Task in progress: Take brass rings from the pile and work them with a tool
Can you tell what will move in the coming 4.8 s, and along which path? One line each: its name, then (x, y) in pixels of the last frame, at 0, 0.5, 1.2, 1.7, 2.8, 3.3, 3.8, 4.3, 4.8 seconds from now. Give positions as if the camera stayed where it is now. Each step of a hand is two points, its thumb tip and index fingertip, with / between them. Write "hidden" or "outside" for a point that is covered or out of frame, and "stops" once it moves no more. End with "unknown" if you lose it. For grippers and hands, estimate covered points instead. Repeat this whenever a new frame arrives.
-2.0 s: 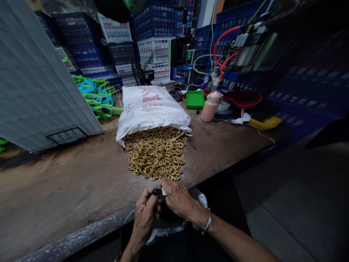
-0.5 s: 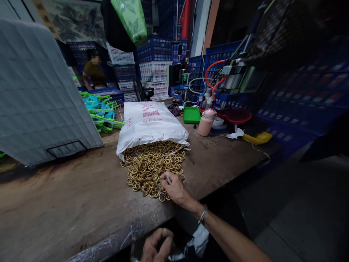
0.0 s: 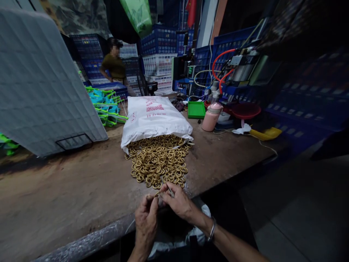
small knife with white-wrapped handle: (170, 191) (166, 194) (160, 202) (166, 175) (166, 176) (165, 180) (166, 182) (160, 190) (159, 169)
handful of brass rings: (157, 195) (155, 198) (155, 199) (157, 206) (156, 185) (157, 190) (156, 190) (152, 189) (148, 205)
left hand: (158, 198)/(159, 200) (158, 199)/(160, 208) (156, 200)/(156, 203) (156, 206)/(160, 210) (155, 191)/(157, 183) (158, 190)/(160, 194) (156, 189)/(157, 194) (154, 191)/(154, 197) (150, 190)/(154, 195)
right hand: (161, 194)/(161, 195) (158, 195)/(162, 200) (167, 206)/(159, 203) (173, 180)/(168, 177) (159, 183)/(165, 187) (158, 183)/(161, 189) (161, 182)/(164, 190) (167, 193)/(160, 190) (162, 171)/(162, 170)

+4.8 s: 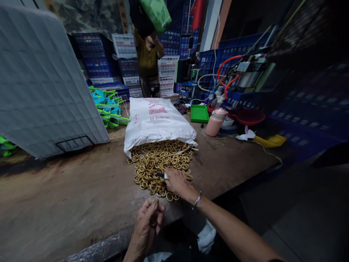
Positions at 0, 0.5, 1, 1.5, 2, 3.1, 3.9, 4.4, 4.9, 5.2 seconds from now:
small knife with white-wrapped handle: (163, 175) (162, 173) (165, 188) (166, 196) (168, 188) (164, 198) (165, 171) (159, 168) (169, 181) (169, 186)
handful of brass rings: (154, 216) (153, 214) (159, 199) (155, 199) (159, 199) (156, 199) (153, 220) (149, 220) (158, 194) (160, 199)
left hand: (157, 200)/(160, 206) (155, 199)/(155, 201) (160, 200)/(161, 196) (158, 201)/(160, 199) (157, 199)/(159, 203) (156, 199)/(157, 204) (153, 203)/(161, 212) (150, 202)/(153, 205) (159, 197)/(158, 190) (158, 200)/(161, 199)
right hand: (167, 178)/(166, 176) (168, 176)/(166, 174) (162, 201)/(163, 198) (158, 196)/(163, 201) (160, 191)/(164, 201) (166, 199)/(163, 201) (172, 175)/(167, 171) (165, 171)/(163, 169) (164, 192)/(165, 191) (163, 192)/(163, 196)

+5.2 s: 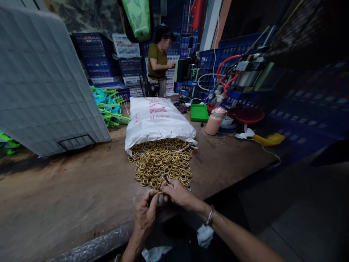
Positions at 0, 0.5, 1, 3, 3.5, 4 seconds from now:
small knife with white-wrapped handle: (168, 183) (166, 188) (163, 194) hidden (170, 195) (176, 198)
right hand: (163, 188)/(164, 192) (158, 189)/(163, 194) (167, 196)/(162, 196) unknown

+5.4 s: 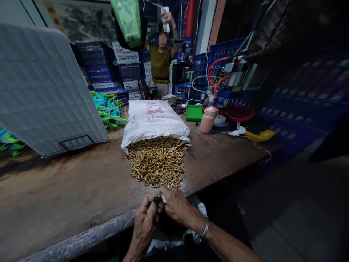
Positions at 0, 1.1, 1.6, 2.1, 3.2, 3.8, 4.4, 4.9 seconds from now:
small knife with white-wrapped handle: (161, 199) (158, 169) (164, 176) (163, 181) (161, 189) (162, 189) (156, 196) (160, 181)
handful of brass rings: (155, 202) hidden (155, 185) (154, 190) (152, 195) (152, 196) (148, 197) (147, 204)
right hand: (167, 201)/(161, 197) (164, 173)/(161, 167) (161, 181)/(159, 182) (158, 187)/(157, 190) (154, 190)/(159, 196) (155, 186)/(156, 195) (162, 201)/(155, 197) (165, 184)/(160, 181)

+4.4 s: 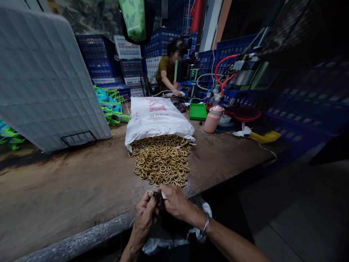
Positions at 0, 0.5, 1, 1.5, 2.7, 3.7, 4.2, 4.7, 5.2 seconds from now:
small knife with white-wrapped handle: (161, 195) (165, 179) (159, 166) (164, 171) (165, 182) (163, 178) (158, 170) (158, 169) (155, 177)
handful of brass rings: (154, 196) (154, 204) (147, 209) (147, 194) (156, 190) (158, 198) (149, 205) (146, 202) (152, 184)
left hand: (156, 194)/(156, 201) (153, 193)/(158, 203) (149, 193)/(153, 191) (154, 187)/(151, 180) (156, 189)/(156, 196) (156, 195)/(157, 202) (151, 191)/(153, 189) (151, 187)/(151, 189) (152, 180)/(150, 179)
right hand: (168, 200)/(160, 196) (171, 183)/(165, 180) (165, 169)/(163, 166) (159, 177)/(159, 178) (158, 181)/(161, 189) (169, 180)/(165, 178) (164, 171)/(162, 170) (166, 173)/(162, 167) (158, 182)/(156, 179)

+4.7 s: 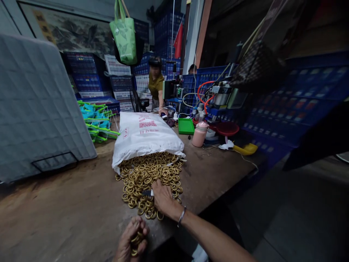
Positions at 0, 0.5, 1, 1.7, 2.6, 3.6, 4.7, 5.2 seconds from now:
small knife with white-wrapped handle: (149, 193) (146, 203) (150, 206) (150, 206) (152, 208) (153, 196) (150, 182) (152, 205)
handful of brass rings: (136, 242) (142, 214) (136, 225) (143, 218) (138, 233) (142, 226) (132, 236) (144, 215)
left hand: (141, 220)/(141, 221) (142, 210)/(141, 207) (146, 217)/(144, 215) (143, 216)/(144, 219) (137, 218)/(138, 221) (141, 226)/(143, 233) (139, 215)/(137, 217) (143, 210)/(143, 206)
right hand: (158, 197)/(154, 190) (150, 211)/(147, 206) (145, 208)/(147, 212) (144, 210)/(147, 214) (149, 211)/(146, 214) (160, 199)/(154, 197) (154, 187)/(150, 183) (154, 210)/(148, 209)

